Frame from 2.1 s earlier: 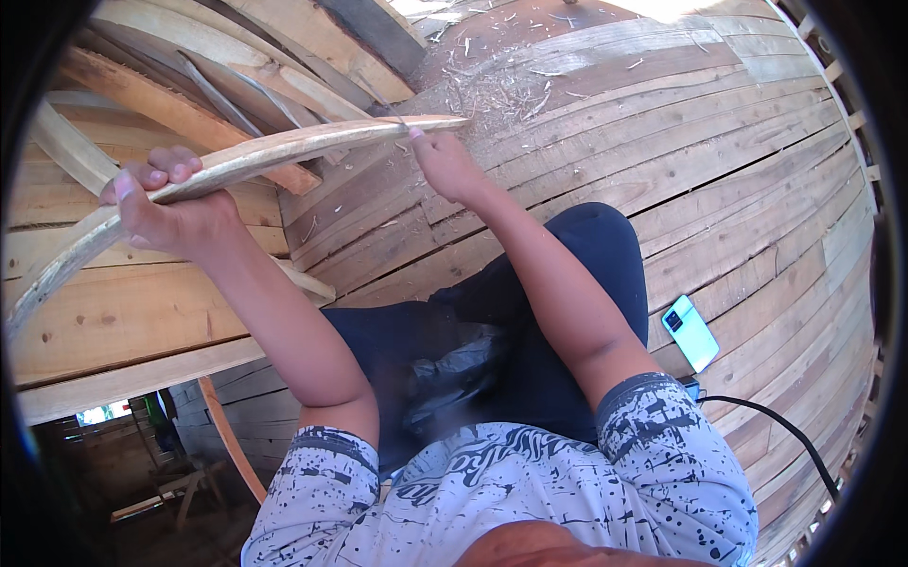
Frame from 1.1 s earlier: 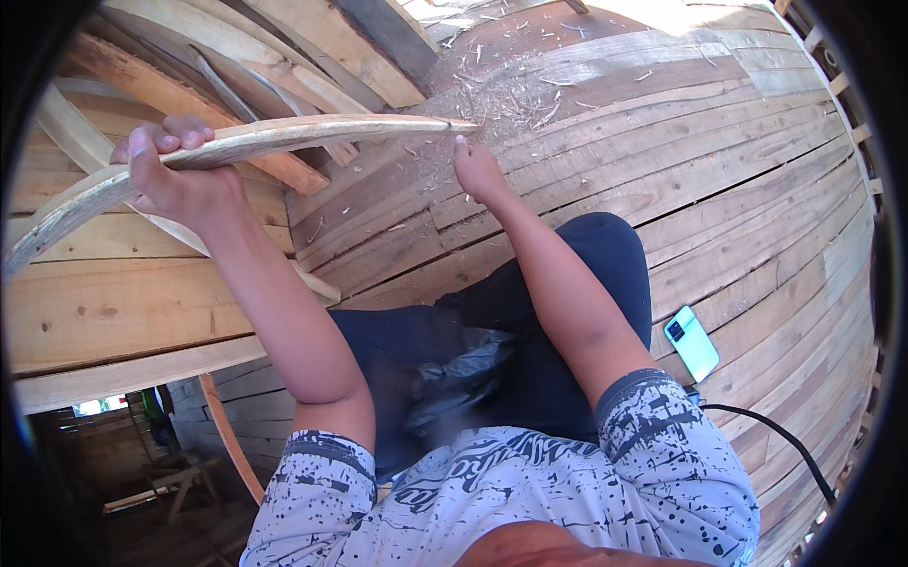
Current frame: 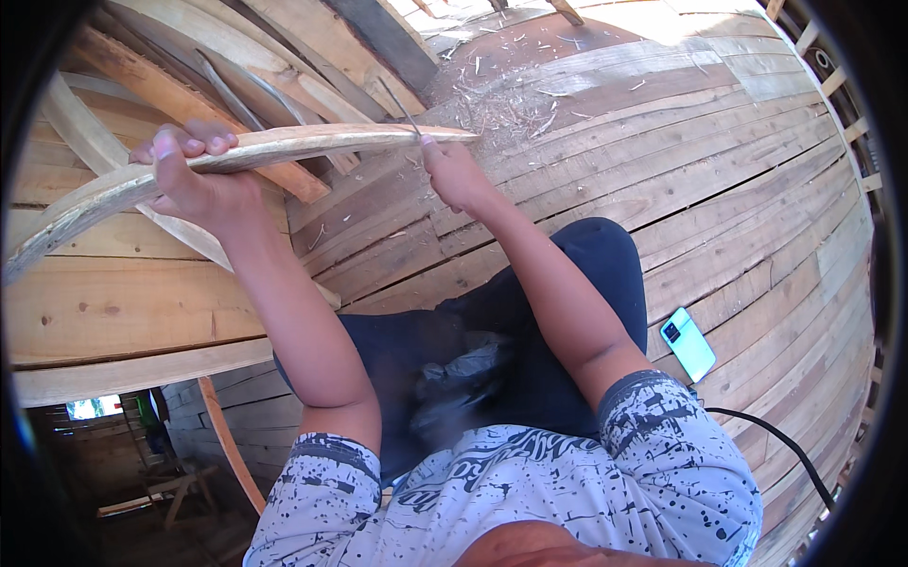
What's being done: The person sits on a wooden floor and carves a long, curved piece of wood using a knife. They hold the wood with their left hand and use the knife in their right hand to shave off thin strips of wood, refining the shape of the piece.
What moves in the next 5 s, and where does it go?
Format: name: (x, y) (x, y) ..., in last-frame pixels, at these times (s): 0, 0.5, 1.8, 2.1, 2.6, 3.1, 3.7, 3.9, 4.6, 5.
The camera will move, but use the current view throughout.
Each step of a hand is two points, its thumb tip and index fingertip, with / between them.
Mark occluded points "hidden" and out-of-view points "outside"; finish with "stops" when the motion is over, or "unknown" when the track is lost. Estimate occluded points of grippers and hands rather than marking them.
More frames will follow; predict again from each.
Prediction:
long curved piece of wood: (258, 149) (261, 156) (248, 215) (241, 221) (250, 225) (260, 212) (247, 217) (243, 220) (223, 258) (212, 259)
carving knife: (407, 118) (447, 131) (423, 151) (418, 153) (446, 143) (389, 158) (385, 149) (379, 144) (421, 133) (417, 145)
left hand: (172, 134)/(161, 158) (169, 141)/(161, 163) (176, 236)/(184, 245) (179, 237)/(184, 248) (193, 272)/(182, 260) (203, 231)/(201, 224) (212, 244)/(190, 225) (216, 235)/(196, 218) (255, 239)/(227, 224) (246, 236)/(217, 221)
right hand: (429, 141)/(436, 174) (453, 139)/(453, 172) (434, 157)/(451, 184) (443, 153)/(457, 174) (449, 150)/(465, 174) (413, 162)/(433, 187) (398, 160)/(419, 183) (392, 159)/(414, 180) (423, 149)/(443, 176) (415, 144)/(437, 165)

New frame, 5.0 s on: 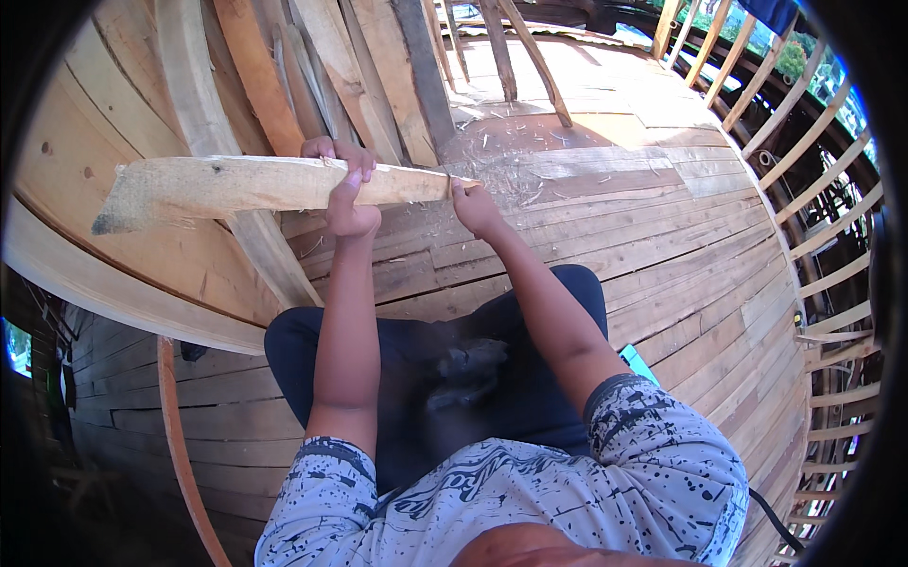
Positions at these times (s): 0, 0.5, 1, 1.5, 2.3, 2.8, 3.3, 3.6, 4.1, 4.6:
long curved piece of wood: (305, 184) (298, 226) (311, 219) (345, 194) (314, 218) (289, 185) (281, 224) (305, 221) (281, 196) (311, 219)
carving knife: (450, 183) (430, 182) (470, 182) (409, 191) (432, 191) (424, 175) (377, 187) (483, 185) (470, 174) (484, 174)
left hand: (357, 177)/(333, 153) (361, 211)/(334, 189) (347, 210)/(321, 188) (316, 205)/(291, 183) (333, 213)/(314, 192) (338, 174)/(311, 157) (326, 188)/(317, 191) (361, 196)/(354, 190) (364, 169)/(291, 144) (299, 240)/(248, 185)
right hand: (452, 181)/(457, 204) (457, 186)/(464, 206) (476, 194)/(478, 217) (446, 190)/(447, 214) (453, 191)/(456, 210) (445, 174)/(447, 202) (402, 197)/(413, 221) (485, 198)/(483, 223) (450, 181)/(448, 205) (460, 184)/(464, 201)

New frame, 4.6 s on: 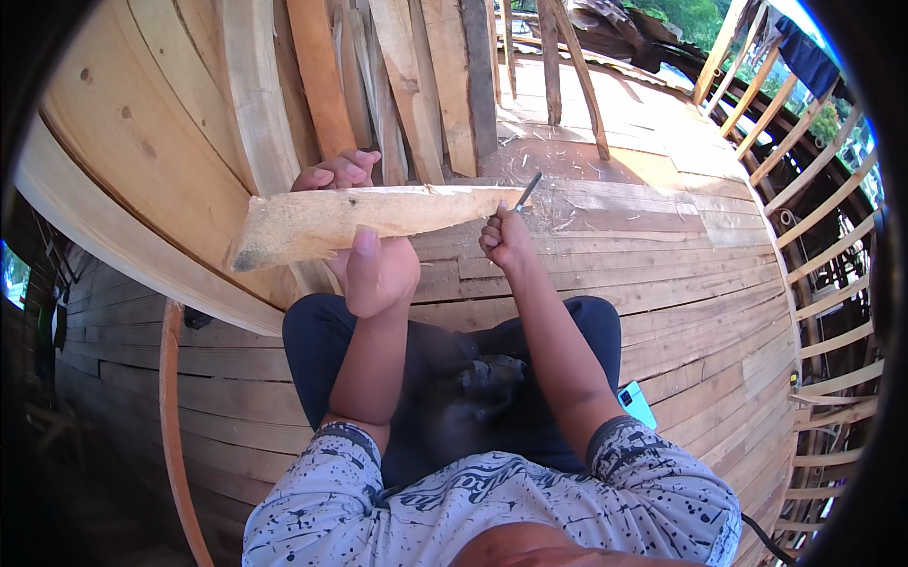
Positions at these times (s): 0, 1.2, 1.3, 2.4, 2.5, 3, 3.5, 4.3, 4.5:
long curved piece of wood: (383, 211) (449, 217) (449, 218) (450, 213) (443, 228) (471, 238) (432, 232) (402, 232) (422, 229)
carving knife: (526, 194) (468, 192) (470, 192) (504, 200) (466, 200) (497, 203) (452, 199) (433, 205) (508, 195)
left hand: (369, 231)/(317, 161) (355, 287)/(331, 253) (357, 286)/(333, 252) (375, 283)/(342, 254) (357, 314)/(321, 282) (389, 349)/(352, 314) (328, 312)/(294, 278) (332, 302)/(298, 269) (338, 294)/(309, 260)
right hand: (501, 200)/(503, 217) (489, 200)/(490, 231) (494, 200)/(495, 230) (514, 206)/(513, 231) (490, 208)/(489, 238) (513, 212)/(506, 235) (483, 210)/(478, 241) (476, 208)/(480, 227) (515, 210)/(523, 225)

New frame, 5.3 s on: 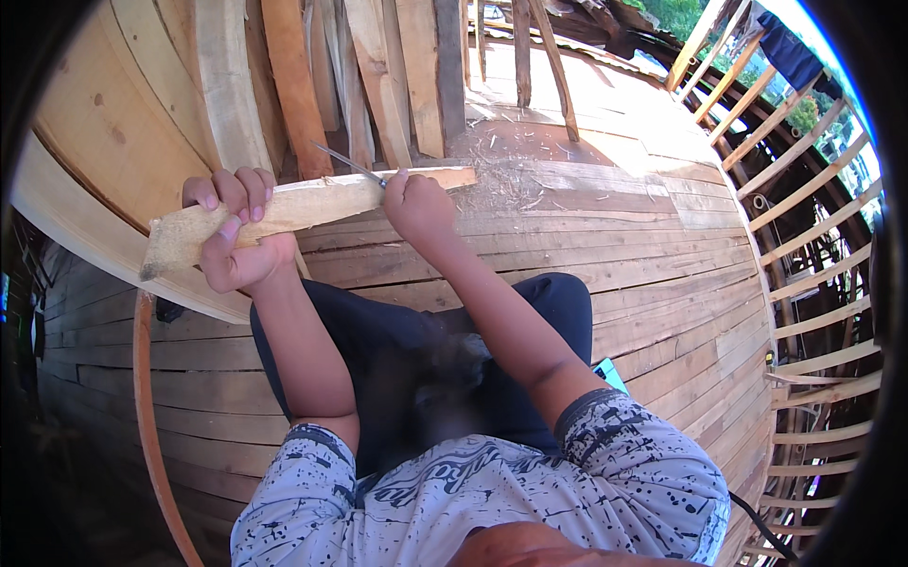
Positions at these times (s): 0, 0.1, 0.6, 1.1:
carving knife: (360, 170) (355, 171) (450, 178) (444, 176)
left hand: (229, 229)/(209, 204) (226, 229)/(207, 207) (254, 233)/(236, 207) (259, 245)/(236, 217)
right hand: (401, 171)/(403, 200) (396, 173)/(401, 200) (464, 186)/(470, 202) (452, 185)/(462, 195)

